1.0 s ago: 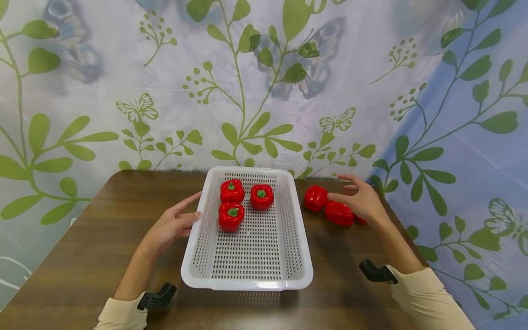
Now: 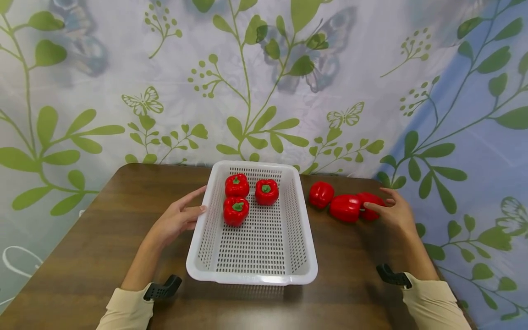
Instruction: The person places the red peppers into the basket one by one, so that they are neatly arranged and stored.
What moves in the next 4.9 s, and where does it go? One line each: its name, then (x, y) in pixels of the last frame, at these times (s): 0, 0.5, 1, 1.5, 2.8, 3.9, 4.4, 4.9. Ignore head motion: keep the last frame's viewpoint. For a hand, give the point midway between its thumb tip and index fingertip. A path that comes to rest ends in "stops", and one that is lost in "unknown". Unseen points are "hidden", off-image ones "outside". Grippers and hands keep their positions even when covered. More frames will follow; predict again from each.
red bell pepper: (371, 206) (371, 206) (373, 206) (373, 206) (375, 190) (343, 180) (317, 176) (296, 184)
right hand: (379, 195) (381, 199) (383, 205) (383, 206) (385, 183) (348, 172) (319, 171) (298, 180)

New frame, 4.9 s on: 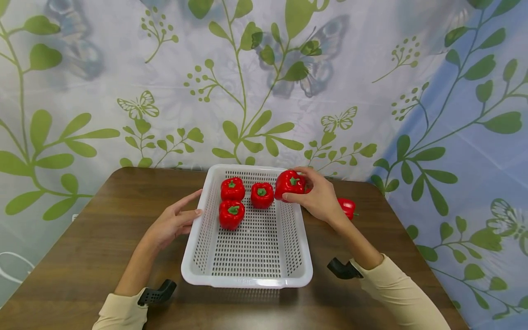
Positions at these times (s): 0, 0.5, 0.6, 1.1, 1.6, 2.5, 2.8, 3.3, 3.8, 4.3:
red bell pepper: (290, 185) (274, 197) (271, 199) (266, 210) (264, 212) stops
right hand: (293, 183) (275, 195) (272, 198) (267, 207) (265, 210) (265, 209) (265, 209) (264, 210) (264, 210) (267, 204)

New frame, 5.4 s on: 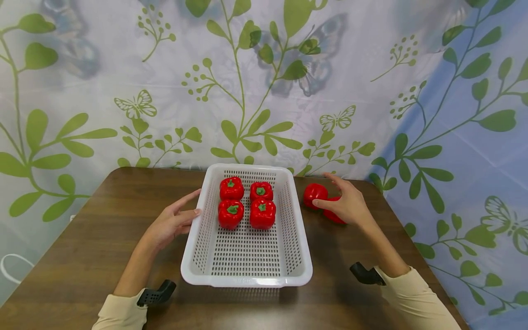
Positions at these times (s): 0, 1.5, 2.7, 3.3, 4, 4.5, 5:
red bell pepper: (334, 214) (338, 210) (346, 203) (338, 190) (318, 180) (294, 179) (267, 185)
right hand: (323, 188) (352, 207) (358, 202) (348, 185) (322, 175) (295, 174) (268, 180)

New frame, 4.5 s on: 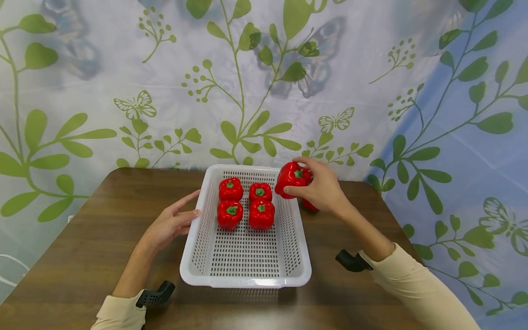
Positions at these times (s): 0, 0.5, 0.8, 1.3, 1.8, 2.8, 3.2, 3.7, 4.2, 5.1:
red bell pepper: (293, 180) (267, 185) (256, 191) (238, 207) (233, 215) (228, 234) (224, 236) (225, 235) (226, 237) (225, 240)
right hand: (294, 175) (268, 181) (254, 187) (236, 202) (230, 208) (227, 231) (222, 236) stops

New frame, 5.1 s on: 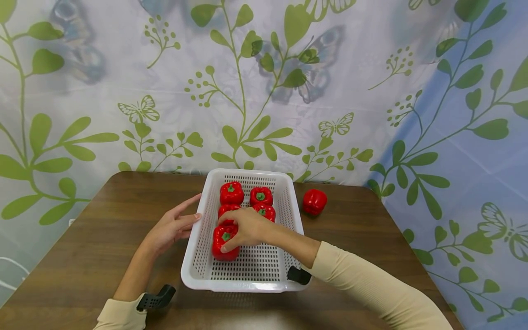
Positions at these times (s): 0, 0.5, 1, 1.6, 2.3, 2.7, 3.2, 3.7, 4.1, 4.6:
right hand: (224, 238) (239, 215) (276, 193) (312, 188) (322, 185) (325, 184) (323, 187) (322, 189) stops

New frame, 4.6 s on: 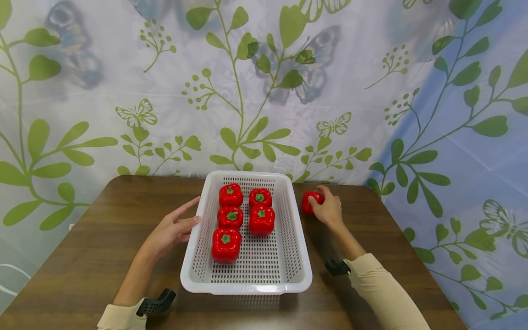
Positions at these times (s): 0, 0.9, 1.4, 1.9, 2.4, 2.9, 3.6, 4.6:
red bell pepper: (312, 203) (314, 204) (314, 205) (317, 194) (309, 189) (289, 198) (267, 224) (261, 246)
right hand: (318, 192) (317, 197) (316, 197) (320, 188) (309, 185) (288, 196) (265, 226) (259, 248)

